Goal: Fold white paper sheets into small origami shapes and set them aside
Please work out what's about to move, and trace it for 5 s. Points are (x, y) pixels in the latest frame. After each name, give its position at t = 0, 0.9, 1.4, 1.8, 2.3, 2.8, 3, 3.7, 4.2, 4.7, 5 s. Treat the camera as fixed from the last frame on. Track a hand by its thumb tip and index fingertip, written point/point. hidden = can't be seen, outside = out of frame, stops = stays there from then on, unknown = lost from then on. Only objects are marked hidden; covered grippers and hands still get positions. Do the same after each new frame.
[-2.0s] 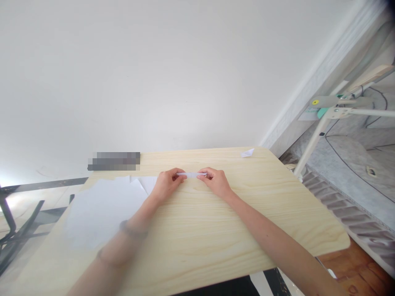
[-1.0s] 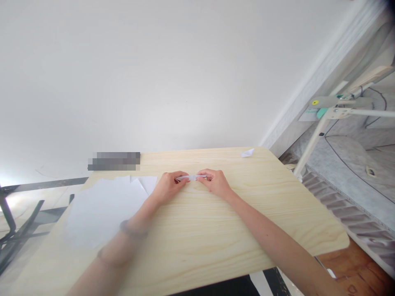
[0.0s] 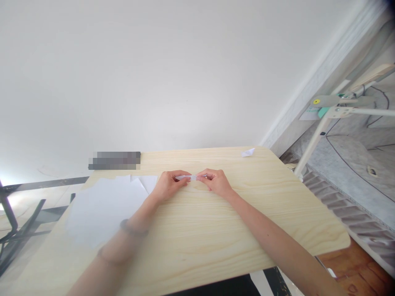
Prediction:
left hand: (188, 178)/(191, 178) (191, 180)/(190, 180) (190, 180)/(189, 182) (187, 177)/(190, 182) (186, 174)/(190, 174) (185, 177)/(186, 177) (185, 177)/(187, 178) (189, 181)/(192, 181) (190, 182)/(191, 179) (192, 186)/(193, 183) (192, 188)/(195, 182)
right hand: (199, 178)/(197, 178) (198, 179)/(197, 179) (198, 180)/(197, 179) (202, 173)/(197, 171) (203, 172)/(198, 169) (203, 177)/(197, 176) (203, 179)/(198, 177) (201, 181)/(199, 182) (200, 181)/(196, 178) (197, 183)/(195, 183) (197, 186)/(194, 183)

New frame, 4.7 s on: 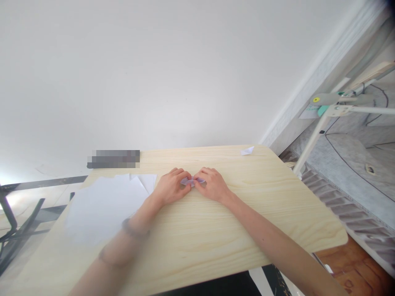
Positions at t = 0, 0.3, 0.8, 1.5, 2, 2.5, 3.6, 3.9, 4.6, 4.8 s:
white folded paper boat: (193, 182) (193, 183) (194, 182) (194, 181) (194, 176) (193, 172) (195, 174) (193, 170) (192, 175) (193, 176)
left hand: (191, 184)/(192, 181) (192, 187)/(194, 180) (191, 186)/(194, 181) (192, 184)/(194, 179) (186, 179)/(189, 179) (180, 174)/(189, 171) (184, 176)/(190, 175) (181, 173)/(186, 168) (184, 175)/(186, 175) (184, 174)/(187, 175)
right hand: (196, 182)/(195, 182) (197, 184)/(194, 181) (196, 185)/(195, 182) (197, 182)/(194, 179) (200, 179)/(198, 177) (205, 176)/(199, 176) (204, 177)/(198, 172) (207, 170)/(202, 168) (206, 174)/(198, 174) (207, 174)/(198, 173)

